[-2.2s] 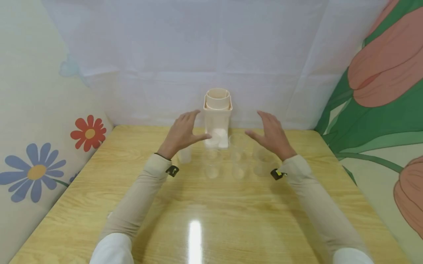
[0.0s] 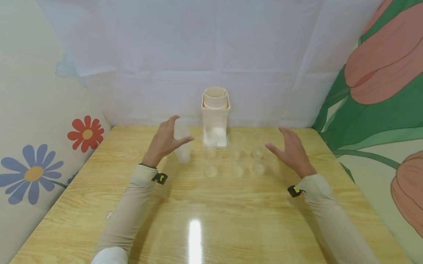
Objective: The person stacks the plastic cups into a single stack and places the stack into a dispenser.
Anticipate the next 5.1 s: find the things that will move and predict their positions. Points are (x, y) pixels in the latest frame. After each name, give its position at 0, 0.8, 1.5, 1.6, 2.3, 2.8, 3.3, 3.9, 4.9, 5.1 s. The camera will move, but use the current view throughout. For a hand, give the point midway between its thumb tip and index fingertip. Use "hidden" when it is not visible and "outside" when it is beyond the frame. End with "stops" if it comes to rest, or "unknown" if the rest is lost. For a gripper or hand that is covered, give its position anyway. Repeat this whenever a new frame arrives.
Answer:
left hand: (186, 127) (184, 129) (182, 131) (182, 132) (182, 134) (179, 136) (177, 136) (180, 136) (183, 137) (184, 137)

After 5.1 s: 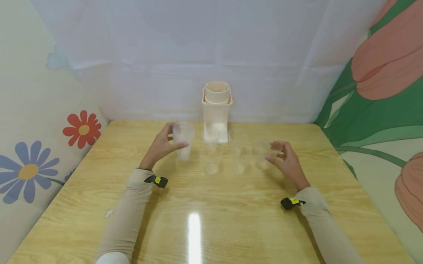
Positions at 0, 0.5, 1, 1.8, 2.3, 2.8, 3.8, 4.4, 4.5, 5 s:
clear plastic cup: (264, 155) (268, 154) (270, 151) (272, 146) (272, 142) (269, 137) (264, 132) (258, 129) (257, 129) (255, 127)
right hand: (273, 149) (277, 146) (279, 145) (279, 141) (276, 136) (273, 131) (267, 125) (262, 122) (261, 122) (258, 120)

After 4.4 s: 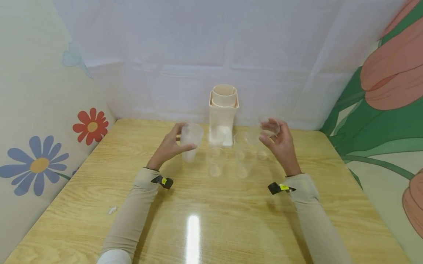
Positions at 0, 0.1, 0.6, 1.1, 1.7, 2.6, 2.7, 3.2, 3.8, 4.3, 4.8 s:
clear plastic cup: (264, 134) (263, 134) (260, 132) (258, 130) (251, 127) (243, 125) (241, 125) (235, 124) (229, 123) (225, 122) (217, 121)
right hand: (268, 128) (267, 127) (264, 125) (261, 124) (256, 123) (246, 119) (245, 119) (238, 118) (234, 118) (229, 117) (223, 117)

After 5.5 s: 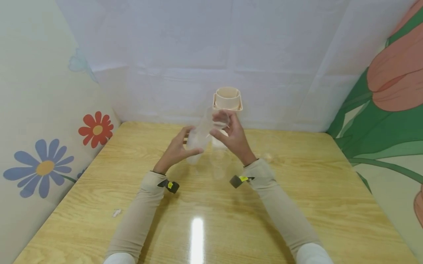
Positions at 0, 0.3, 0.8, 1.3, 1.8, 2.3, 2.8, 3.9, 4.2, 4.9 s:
clear plastic cup: (213, 124) (210, 125) (207, 127) (206, 130) (204, 133) (202, 136) (201, 138) stops
right hand: (218, 121) (213, 122) (212, 125) (211, 127) (209, 130) (205, 132) (206, 133) (205, 136) stops

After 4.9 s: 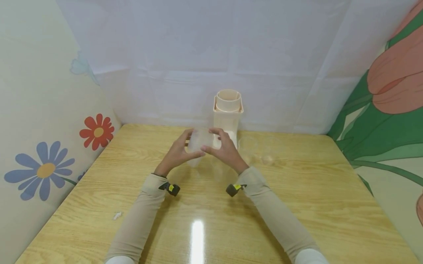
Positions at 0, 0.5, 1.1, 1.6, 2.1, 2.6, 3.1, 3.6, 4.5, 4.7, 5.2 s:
right hand: (207, 139) (209, 139) (214, 137) (223, 138) (228, 137) (236, 135) (242, 133) (244, 133) (250, 131) (251, 131) (254, 130)

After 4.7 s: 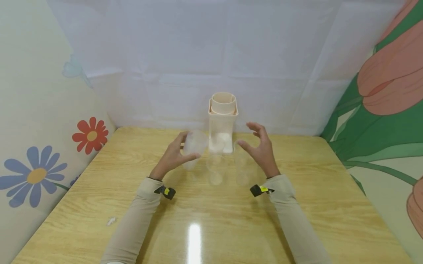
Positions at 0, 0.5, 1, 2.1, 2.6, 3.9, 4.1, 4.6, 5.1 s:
right hand: (247, 132) (249, 132) (253, 131) (261, 128) (262, 128) (271, 126) (273, 126) (275, 127) (276, 128)

